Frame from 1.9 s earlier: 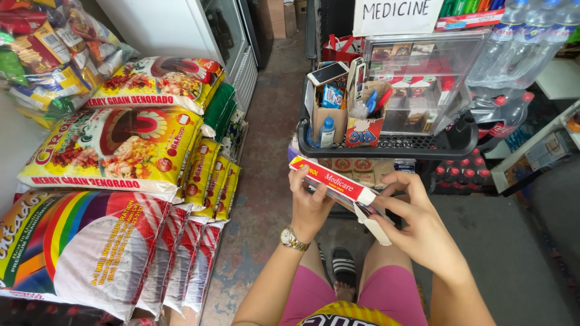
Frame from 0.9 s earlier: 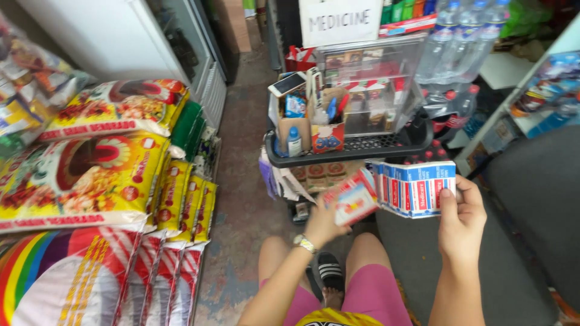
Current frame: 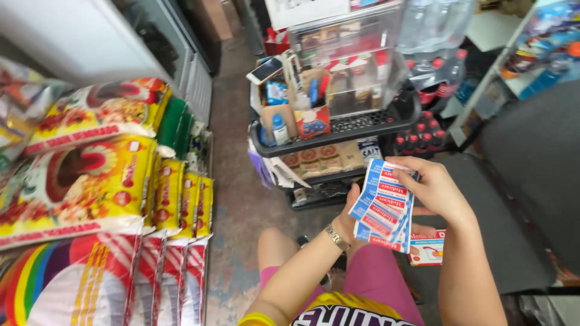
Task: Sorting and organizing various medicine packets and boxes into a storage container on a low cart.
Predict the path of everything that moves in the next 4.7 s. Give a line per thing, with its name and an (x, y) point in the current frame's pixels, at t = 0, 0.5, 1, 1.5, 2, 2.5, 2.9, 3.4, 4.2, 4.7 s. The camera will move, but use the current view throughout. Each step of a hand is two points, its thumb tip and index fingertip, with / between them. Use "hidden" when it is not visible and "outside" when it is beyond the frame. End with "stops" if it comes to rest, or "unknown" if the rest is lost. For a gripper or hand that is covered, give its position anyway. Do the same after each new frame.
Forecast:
bunch of blue and red bandage strips: (384, 205) (352, 203) (345, 196) (343, 193) (342, 195) (340, 197) (333, 198) (333, 196) (332, 191) (335, 191)
left hand: (359, 180)/(400, 190) (353, 210)/(360, 197) (340, 205)/(343, 193) (327, 198)/(331, 186) (320, 199)/(326, 187) (313, 196)/(323, 188) (321, 200)/(323, 188) (309, 198)/(322, 180) (306, 192)/(317, 174) (301, 192)/(319, 176)
right hand: (394, 180)/(386, 167) (354, 208)/(373, 165) (361, 196)/(372, 175) (370, 189)/(378, 180) (362, 193)/(369, 180) (361, 194)/(366, 182) (351, 200)/(355, 186) (352, 198)/(351, 189) (355, 194)/(356, 181) (359, 193)/(359, 181)

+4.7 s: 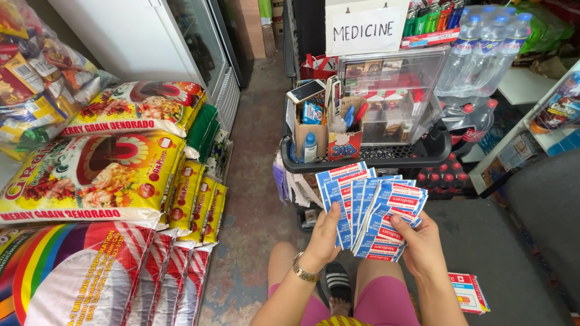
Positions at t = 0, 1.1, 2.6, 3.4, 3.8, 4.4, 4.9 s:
red and white Medicare bandage box: (465, 292) (465, 292) (465, 292) (429, 280) (432, 189) (428, 204) (409, 206)
bunch of blue and red bandage strips: (370, 211) (363, 210) (343, 206) (329, 205) (323, 208) stops
left hand: (340, 206)/(355, 194) (378, 232)/(382, 212) (356, 216)/(354, 202) (338, 215)/(337, 200) (330, 219)/(328, 202) (326, 222)/(327, 204) (317, 216)/(347, 182)
right hand: (392, 217)/(393, 205) (365, 206)/(375, 186) (359, 206)/(369, 187) (449, 272)/(453, 266) (433, 211)/(432, 220) (439, 244)/(433, 253) (422, 244)/(415, 255)

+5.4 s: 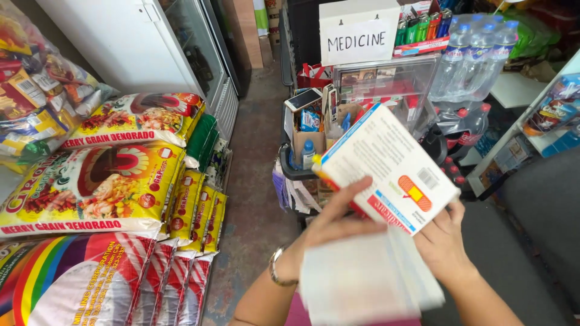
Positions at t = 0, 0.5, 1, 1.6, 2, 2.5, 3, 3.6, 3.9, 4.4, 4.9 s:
red and white Medicare bandage box: (387, 169) (375, 168) (373, 179) (387, 204) (393, 206) (394, 211) (388, 204) (392, 205) (397, 219) (390, 197) (392, 178)
bunch of blue and red bandage strips: (367, 276) (372, 243) (325, 213) (317, 201) (331, 203) (327, 208) (325, 212) (324, 215) (323, 218) (323, 214) (351, 247)
small wrapped bandage strip: hidden hidden hidden hidden (418, 209) (442, 224) (454, 238) (432, 248) (428, 282) hidden hidden
left hand: (368, 249)/(379, 221) (356, 243)/(380, 220) (325, 224)/(328, 189) (315, 205)/(331, 179) (329, 206)/(339, 194) (323, 209)/(348, 186) (322, 225)/(332, 197) (317, 220)/(337, 184) (317, 223)/(347, 187) (320, 237)/(327, 200) (340, 254)/(359, 233)
right hand: (406, 223)/(403, 215) (372, 218)/(372, 190) (381, 223)/(382, 210) (419, 262)/(414, 254) (439, 209)/(450, 209) (462, 221)/(462, 211) (481, 229)/(476, 226) (455, 247)/(463, 249) (454, 298)/(454, 288) (422, 254)/(419, 237) (401, 252)/(389, 215)

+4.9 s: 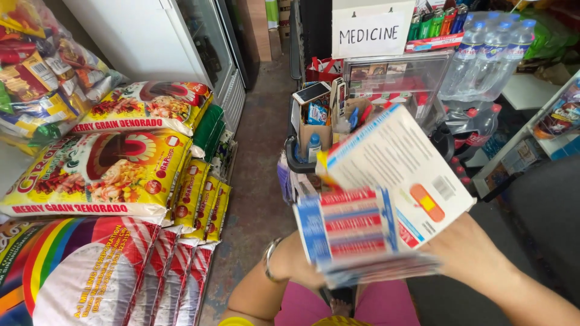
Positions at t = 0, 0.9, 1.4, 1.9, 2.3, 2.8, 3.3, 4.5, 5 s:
red and white Medicare bandage box: (399, 172) (383, 173) (378, 203) (369, 201) (368, 206) (370, 199) (380, 211) (383, 200) (382, 203)
bunch of blue and red bandage strips: (355, 237) (362, 273) (348, 264) (342, 263) (321, 242) (301, 186) (317, 190) (324, 195) (329, 194)
left hand: (344, 244)/(363, 224) (368, 248)/(331, 180) (357, 250)/(362, 225) (348, 245)/(346, 211) (331, 223)/(333, 201) (308, 198)/(313, 180) (319, 194)/(335, 185) (324, 196)/(331, 187) (331, 199)/(331, 185)
right hand: (403, 248)/(394, 210) (394, 210)/(383, 194) (409, 221)/(409, 218) (369, 216)/(377, 218) (363, 226)/(380, 235) (400, 273)/(384, 259) (428, 288)/(415, 273) (415, 219)/(407, 205) (408, 229)/(396, 209)

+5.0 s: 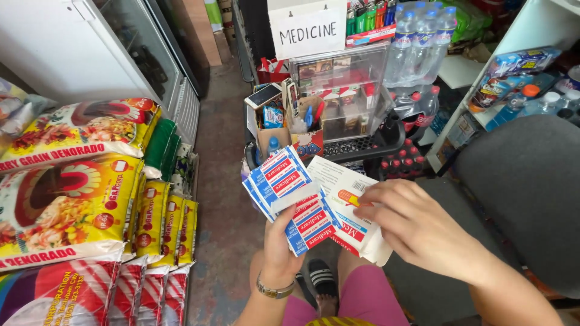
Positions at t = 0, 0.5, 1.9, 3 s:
red and white Medicare bandage box: (344, 201) (366, 237) (324, 197) (326, 195)
bunch of blue and red bandage strips: (292, 199) (313, 211) (384, 203) (389, 233)
left hand: (294, 204)/(293, 189) (321, 219)/(315, 199) (299, 203)/(289, 191) (300, 201)/(286, 186)
right hand: (372, 225)/(357, 207) (340, 221)/(327, 182) (393, 198)/(399, 150) (382, 224)/(361, 169)

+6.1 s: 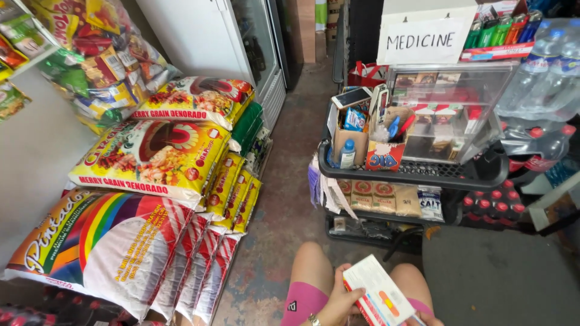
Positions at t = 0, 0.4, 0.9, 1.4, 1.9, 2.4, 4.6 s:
red and white Medicare bandage box: (379, 292) (386, 237) (374, 204) (371, 202) (396, 216) (422, 234) hidden
left hand: (363, 286)/(351, 267) (370, 240)/(350, 219) (354, 211)/(335, 200) (360, 223)/(333, 207) (379, 236)/(354, 216) (403, 250)/(367, 228) (438, 205)/(434, 195)
right hand: (411, 310)/(408, 300) (421, 259)/(430, 247) (417, 223)/(442, 210) (409, 226)/(420, 201) (447, 245)/(453, 221) (480, 272)/(490, 246) outside

